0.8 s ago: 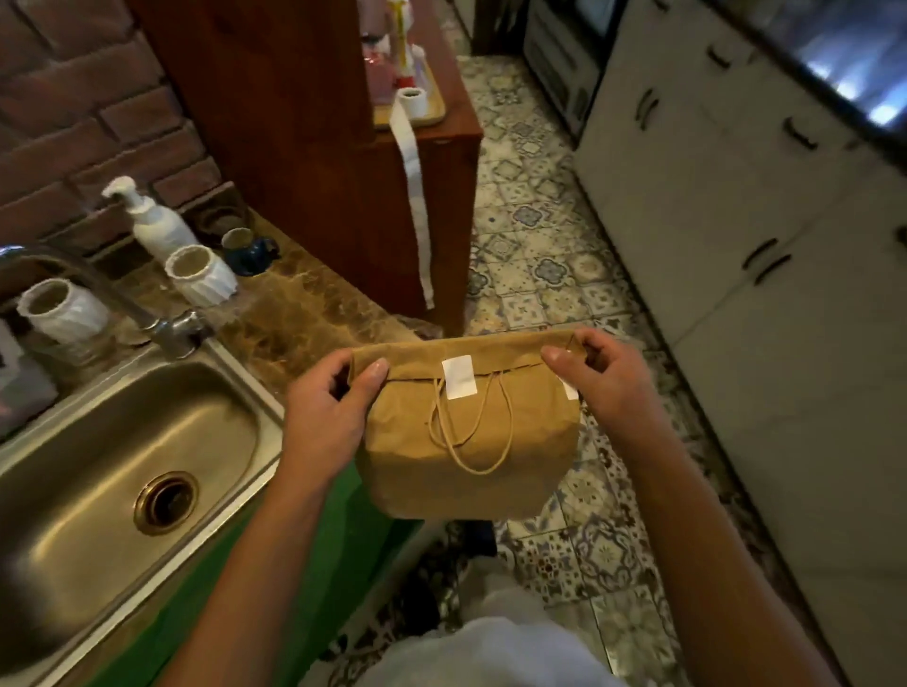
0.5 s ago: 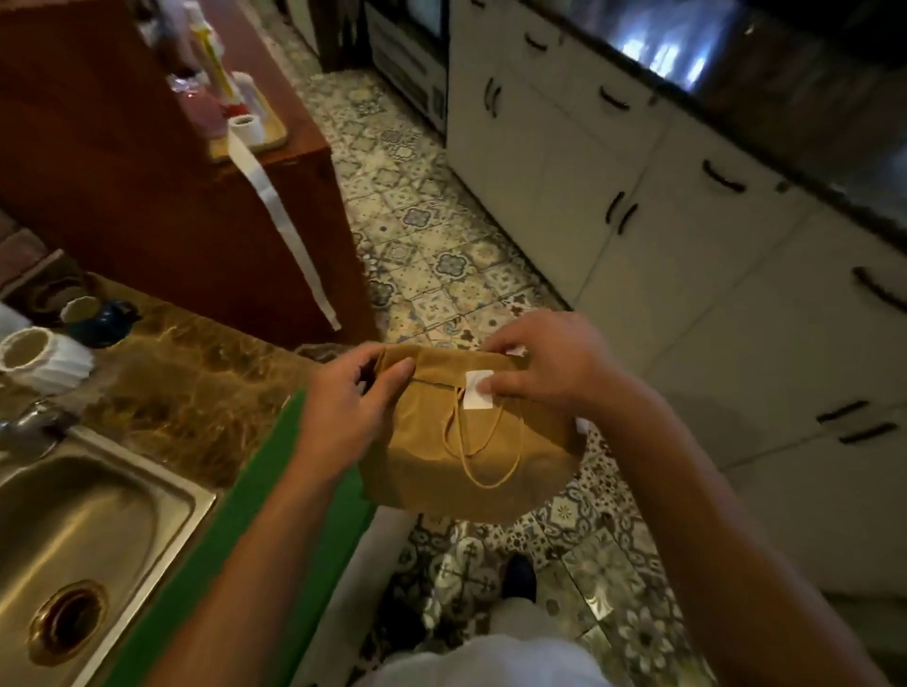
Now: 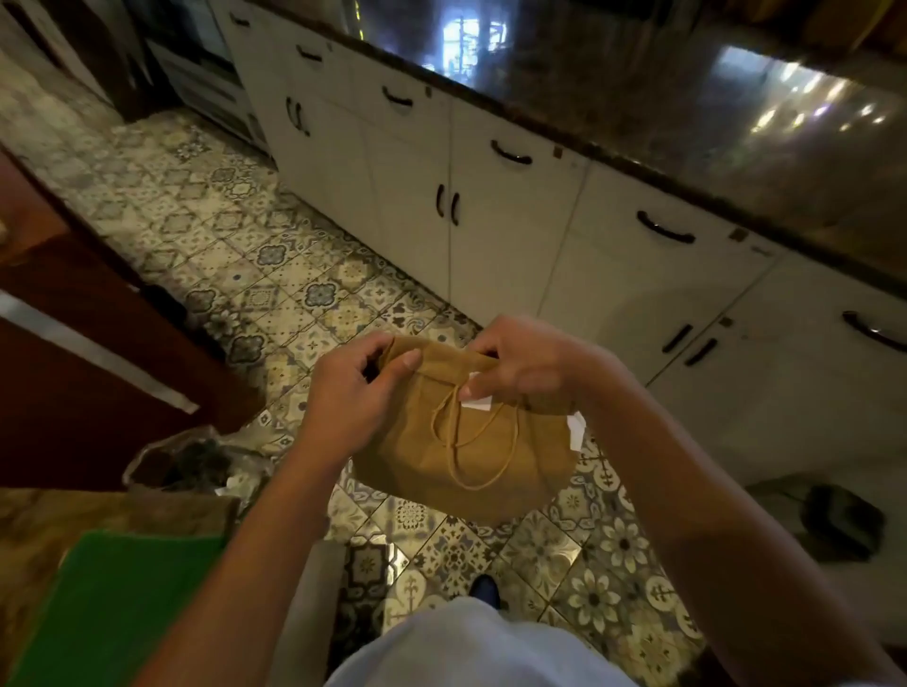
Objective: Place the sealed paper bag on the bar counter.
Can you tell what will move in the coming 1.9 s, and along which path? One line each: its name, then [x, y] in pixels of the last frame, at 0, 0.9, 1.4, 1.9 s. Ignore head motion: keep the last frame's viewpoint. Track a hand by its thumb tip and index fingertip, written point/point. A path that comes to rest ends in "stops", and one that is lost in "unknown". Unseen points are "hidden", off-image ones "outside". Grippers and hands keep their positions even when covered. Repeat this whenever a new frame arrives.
sealed brown paper bag: [465, 429] [782, 166] outside outside
left hand: [414, 355]/[419, 350] [760, 85]/[764, 84] [890, 8]/[891, 7] [904, 37]/outside
right hand: [462, 398]/[480, 393] [879, 154]/[887, 149] outside outside

